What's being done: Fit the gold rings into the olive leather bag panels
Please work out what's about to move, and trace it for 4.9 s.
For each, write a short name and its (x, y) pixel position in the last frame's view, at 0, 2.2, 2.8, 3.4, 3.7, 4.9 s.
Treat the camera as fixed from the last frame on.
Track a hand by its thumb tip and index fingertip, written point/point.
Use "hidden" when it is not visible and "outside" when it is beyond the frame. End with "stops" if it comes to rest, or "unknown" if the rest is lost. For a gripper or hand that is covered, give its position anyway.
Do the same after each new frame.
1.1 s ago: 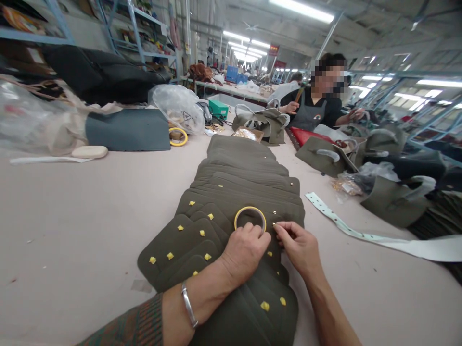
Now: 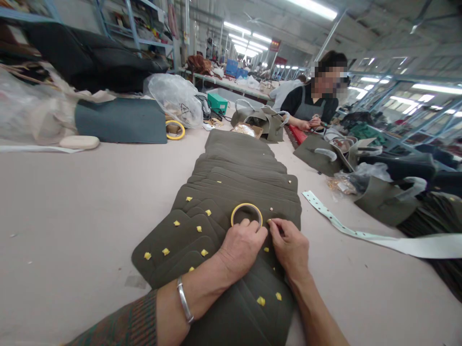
yellow tape roll: (246, 218) hidden (231, 224) (225, 225) (222, 228) (257, 207)
olive leather panel: (228, 225) (228, 225) (226, 221) (226, 221) (227, 223) (224, 245)
right hand: (273, 223)/(270, 223) (224, 203)/(219, 199) (293, 220)/(286, 213) (275, 216)/(265, 208) (264, 218)/(260, 211) unknown

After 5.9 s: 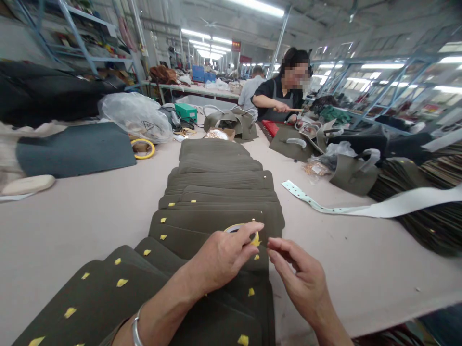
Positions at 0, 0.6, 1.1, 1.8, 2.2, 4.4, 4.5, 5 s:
yellow tape roll: (241, 236) (234, 233) (229, 227) (223, 232) (224, 233) (231, 236) (242, 237) hidden
left hand: (254, 248)/(263, 228) (251, 249)/(253, 250) (246, 240)/(248, 246) (236, 248)/(241, 250) (234, 248)/(241, 249) (248, 252)/(256, 229) (246, 255)/(256, 234) unknown
right hand: (274, 255)/(269, 245) (264, 248)/(256, 253) (267, 229)/(267, 234) (259, 249)/(259, 254) (257, 252)/(254, 257) (262, 254)/(254, 245) (259, 254)/(250, 249) unknown

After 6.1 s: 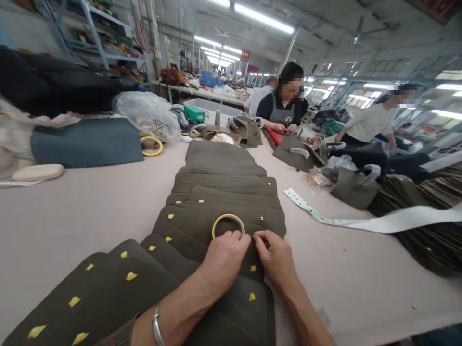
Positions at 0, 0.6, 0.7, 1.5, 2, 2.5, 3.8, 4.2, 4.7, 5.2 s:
yellow tape roll: (228, 229) (227, 229) (228, 228) (232, 228) (242, 236) (241, 238) (229, 247) (236, 254) (237, 243) (236, 229)
olive leather panel: (215, 234) (215, 234) (215, 234) (215, 234) (215, 234) (215, 234) (214, 243) (216, 241) (213, 247) (211, 249)
left hand: (241, 246)/(244, 247) (239, 246)/(243, 248) (239, 246)/(244, 247) (249, 242)/(253, 240) (257, 252)/(264, 233) (257, 253)/(256, 260) (249, 266)/(250, 267) (252, 276)/(253, 284) (250, 260)/(255, 265) (246, 248)/(253, 248)
right hand: (259, 237)/(254, 239) (260, 242)/(256, 241) (259, 239)/(255, 239) (262, 255)/(257, 256) (267, 252)/(258, 245) (266, 255)/(262, 259) (282, 281)/(279, 298) (284, 267)/(278, 272) (273, 256)/(267, 259) (268, 252)/(264, 258)

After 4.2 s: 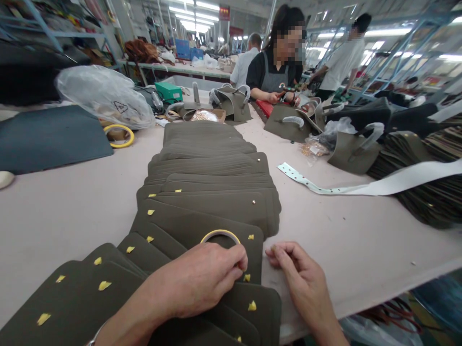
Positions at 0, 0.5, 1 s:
yellow tape roll: (220, 245) (221, 233) (222, 216)
left hand: (239, 268)/(240, 275) (237, 249)/(242, 254) (235, 235)/(243, 234)
right hand: (276, 250)/(271, 255) (264, 240)/(259, 243) (259, 236)/(257, 241)

